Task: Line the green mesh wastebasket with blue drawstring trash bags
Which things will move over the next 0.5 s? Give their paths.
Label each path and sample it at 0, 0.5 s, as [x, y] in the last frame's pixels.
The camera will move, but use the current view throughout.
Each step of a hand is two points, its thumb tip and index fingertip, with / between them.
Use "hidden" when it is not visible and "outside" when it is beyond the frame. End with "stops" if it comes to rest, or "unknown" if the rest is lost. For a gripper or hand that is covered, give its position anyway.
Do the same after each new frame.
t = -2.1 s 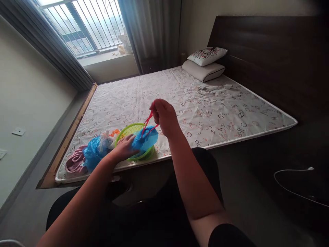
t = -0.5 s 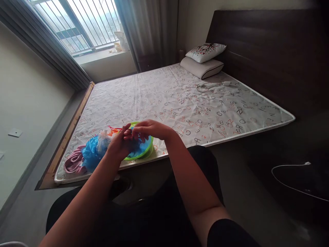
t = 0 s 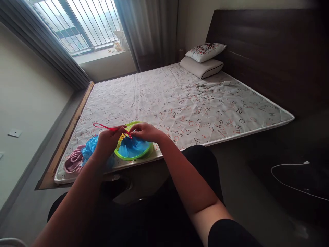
left hand: [124, 129]/[125, 129] [133, 137]/[136, 139]

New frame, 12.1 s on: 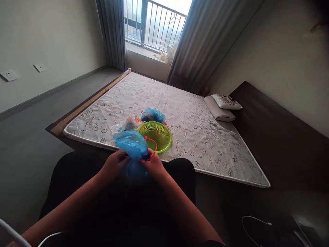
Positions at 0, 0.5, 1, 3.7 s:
blue drawstring trash bag: [133, 151] [134, 156] hidden [155, 130]
right hand: [135, 159]/[138, 154] [158, 145]/[159, 145] [166, 151]/[170, 143] [175, 136]/[175, 138]

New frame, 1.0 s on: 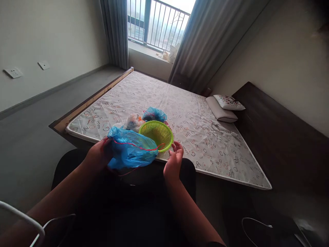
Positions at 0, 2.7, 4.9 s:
blue drawstring trash bag: hidden [157, 129] [153, 142]
right hand: [168, 151]/[172, 142] [176, 136]/[177, 137] [175, 145]/[174, 146]

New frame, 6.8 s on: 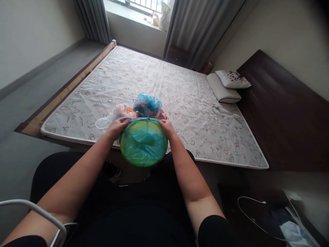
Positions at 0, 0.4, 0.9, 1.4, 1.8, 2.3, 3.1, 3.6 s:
green mesh wastebasket: [144, 142] [143, 141] [136, 143] [124, 146] [126, 147] [126, 146] [127, 145] [123, 150]
blue drawstring trash bag: [144, 141] [145, 140] [142, 141] [136, 145] [139, 146] [140, 145] [141, 144] [139, 149]
left hand: [133, 122]/[133, 120] [133, 129]/[131, 125] [122, 128]/[122, 131] [123, 133]/[122, 134] [125, 134]/[123, 135] [125, 133]/[124, 135] [126, 133]/[124, 135] [130, 133]/[130, 133]

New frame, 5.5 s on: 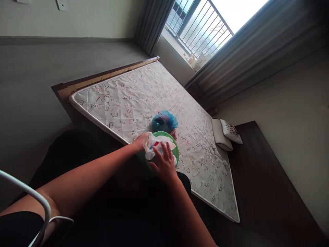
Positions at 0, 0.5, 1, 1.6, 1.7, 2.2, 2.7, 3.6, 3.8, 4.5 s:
green mesh wastebasket: [162, 152] [162, 154] [161, 150] [160, 148] [160, 149] [156, 148] [154, 148] [155, 144] stops
blue drawstring trash bag: [162, 154] [163, 153] [161, 152] [159, 149] [160, 150] [156, 148] [158, 151] [157, 143] [157, 143] [169, 148]
white plastic bag of trash: [159, 145] [158, 148] [157, 151] [158, 150] [160, 151] [160, 152] [160, 154] hidden hidden hidden
left hand: [154, 142]/[151, 140] [150, 142]/[151, 140] [148, 131]/[148, 134] unknown

